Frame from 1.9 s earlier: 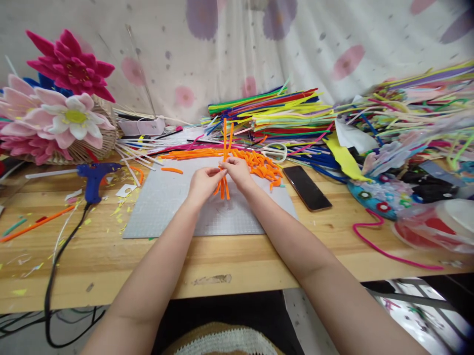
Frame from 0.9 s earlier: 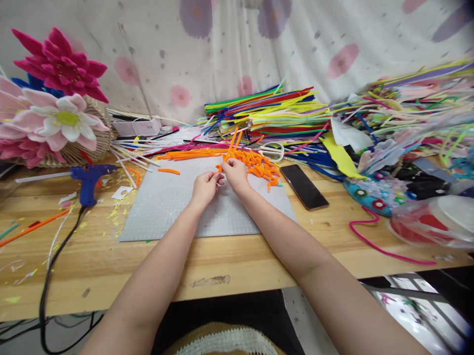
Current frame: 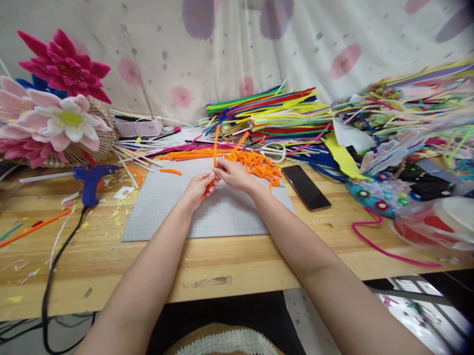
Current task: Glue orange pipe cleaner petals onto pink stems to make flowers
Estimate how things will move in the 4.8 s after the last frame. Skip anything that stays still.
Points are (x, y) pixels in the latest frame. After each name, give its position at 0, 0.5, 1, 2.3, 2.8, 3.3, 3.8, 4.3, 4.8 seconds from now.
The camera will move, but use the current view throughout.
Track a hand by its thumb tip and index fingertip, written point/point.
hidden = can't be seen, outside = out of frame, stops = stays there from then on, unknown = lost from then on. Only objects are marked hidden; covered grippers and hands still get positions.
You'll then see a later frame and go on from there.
orange pipe cleaner petal: (216, 166) (211, 167) (207, 168) (216, 167) (206, 171) (216, 168) (216, 166) (206, 182) (208, 182)
left hand: (217, 174)/(219, 179) (213, 175)/(216, 181) (208, 172)/(208, 176) (216, 173)/(219, 177) (209, 173)/(208, 180) (217, 176)/(218, 180) (221, 173)/(224, 177) (206, 169)/(208, 169) (204, 168)/(209, 168)
right hand: (214, 169)/(217, 174) (211, 170)/(212, 165) (212, 162)/(209, 153) (216, 166)/(216, 161) (208, 170)/(208, 172) (220, 170)/(221, 174) (215, 165)/(218, 168) (206, 175)/(209, 176) (208, 176)/(205, 179)

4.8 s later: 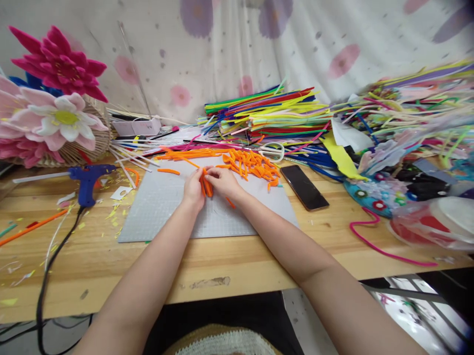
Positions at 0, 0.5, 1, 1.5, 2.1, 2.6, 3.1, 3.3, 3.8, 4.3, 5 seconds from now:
orange pipe cleaner petal: (206, 182) (217, 173) (211, 174) (212, 174) (214, 178) (207, 179) (204, 173) (210, 175) (208, 177) stops
left hand: (202, 168)/(207, 168) (206, 170)/(210, 167) (210, 171)/(209, 170) (215, 177)/(212, 173) (213, 180)/(215, 183) (202, 171)/(204, 164) (201, 165)/(205, 165) (204, 167)/(206, 165) (201, 167)/(203, 169) (201, 164)/(201, 169) (203, 165)/(208, 169)
right hand: (206, 176)/(203, 179) (215, 168)/(216, 169) (213, 166)/(212, 169) (211, 166)/(212, 169) (211, 171)/(208, 173) (200, 184)/(203, 182) (206, 175)/(208, 182) (209, 173)/(211, 181) (208, 176)/(207, 186) (204, 177)/(208, 188) (200, 177)/(204, 190)

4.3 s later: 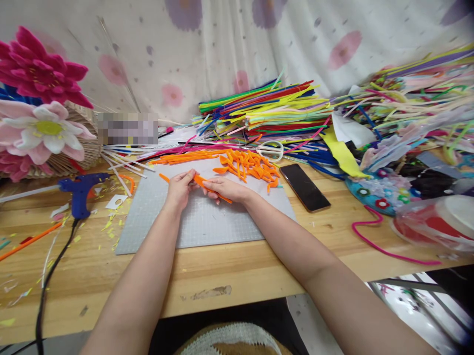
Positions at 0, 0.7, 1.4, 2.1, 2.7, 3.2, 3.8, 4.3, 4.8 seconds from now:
orange pipe cleaner petal: (201, 182) (202, 181) (210, 182) (211, 174) (208, 172) (212, 168) stops
left hand: (197, 169)/(198, 174) (199, 170)/(205, 174) (210, 178)/(216, 179) (215, 176)/(217, 179) (213, 182)/(214, 182) (213, 178)/(215, 181) (216, 177)/(214, 174) (211, 178)/(210, 177) (210, 174)/(201, 166)
right hand: (201, 183)/(205, 194) (197, 183)/(202, 196) (213, 168)/(215, 175) (208, 172)/(213, 180) (209, 174)/(207, 181) (208, 171)/(211, 175) (214, 170)/(220, 175) (213, 172)/(219, 175) (212, 166)/(220, 170)

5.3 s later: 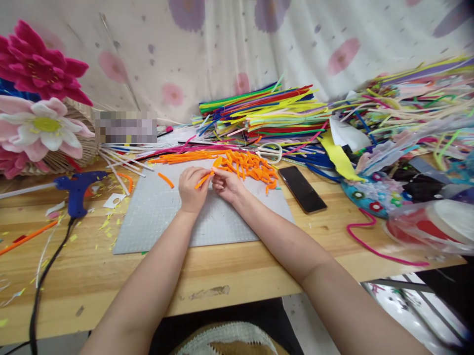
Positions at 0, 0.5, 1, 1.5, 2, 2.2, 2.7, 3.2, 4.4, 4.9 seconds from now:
orange pipe cleaner petal: (213, 171) (208, 171) (214, 178) (213, 180) (213, 177) (212, 176) (212, 173) (210, 187) (210, 189) (212, 173)
left hand: (211, 176)/(211, 173) (206, 173)/(206, 172) (207, 174)/(205, 172) (209, 176)/(208, 178) (207, 175)/(208, 174) (208, 176)/(210, 176) (209, 179)/(213, 179) (209, 182)/(209, 183) (209, 185)/(207, 189) (208, 176)/(207, 180)
right hand: (213, 169)/(219, 173) (209, 169)/(213, 173) (212, 176)/(210, 182) (209, 178)/(208, 181) (210, 175)/(210, 178) (210, 175)/(210, 179) (214, 175)/(212, 179) (215, 187)/(214, 192) (215, 189)/(215, 194) (215, 174)/(214, 178)

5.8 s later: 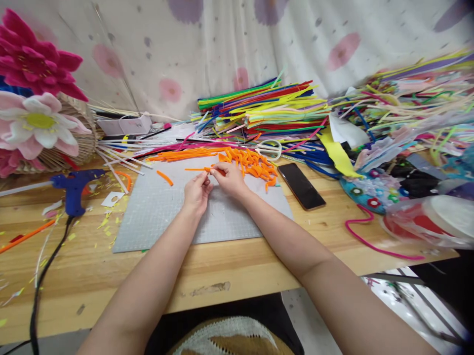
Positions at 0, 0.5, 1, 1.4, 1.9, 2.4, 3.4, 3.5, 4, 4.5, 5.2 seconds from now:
orange pipe cleaner petal: (210, 171) (210, 173) (210, 174) (212, 179) (216, 179) (210, 172) (221, 176) (221, 183) (202, 160) (201, 173) (205, 177)
left hand: (208, 171)/(207, 173) (208, 169)/(205, 173) (209, 170)/(208, 173) (208, 169)/(207, 172) (210, 171)/(206, 175) (210, 168)/(207, 172) (182, 158)/(193, 165) (203, 169)/(208, 175) (210, 167)/(208, 167) (205, 167)/(204, 170) (211, 168)/(210, 175)
right hand: (212, 170)/(211, 175) (210, 174)/(211, 179) (210, 174)/(212, 178) (209, 172)/(208, 180) (211, 174)/(213, 176) (211, 173)/(210, 176) (224, 173)/(222, 175) (225, 179)/(224, 182) (208, 176)/(204, 170) (208, 183)/(211, 188) (207, 181)/(210, 188)

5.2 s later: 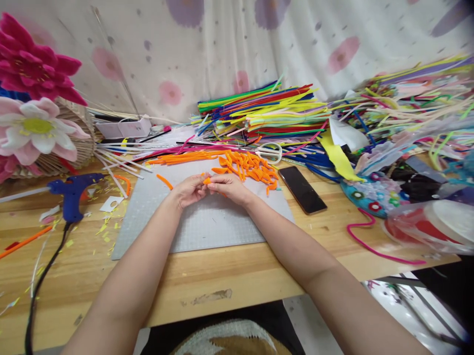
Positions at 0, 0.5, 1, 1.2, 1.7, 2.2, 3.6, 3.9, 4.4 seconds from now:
orange pipe cleaner petal: (206, 181) (205, 175) (209, 179) (209, 178) (207, 175) (209, 173) (211, 173) (209, 173) (207, 175)
left hand: (211, 173)/(210, 180) (205, 166)/(204, 169) (213, 172)/(212, 177) (212, 171)/(212, 175) (213, 174)/(208, 177) (213, 178)/(213, 172) (216, 176)/(215, 170) (215, 178)/(213, 173) (211, 179)/(210, 176)
right hand: (208, 186)/(211, 193) (209, 184)/(208, 187) (209, 185)/(211, 191) (209, 184)/(211, 190) (209, 182)/(212, 185) (211, 178)/(215, 183) (214, 180)/(216, 184) (214, 179)/(213, 182) (213, 178)/(213, 181)

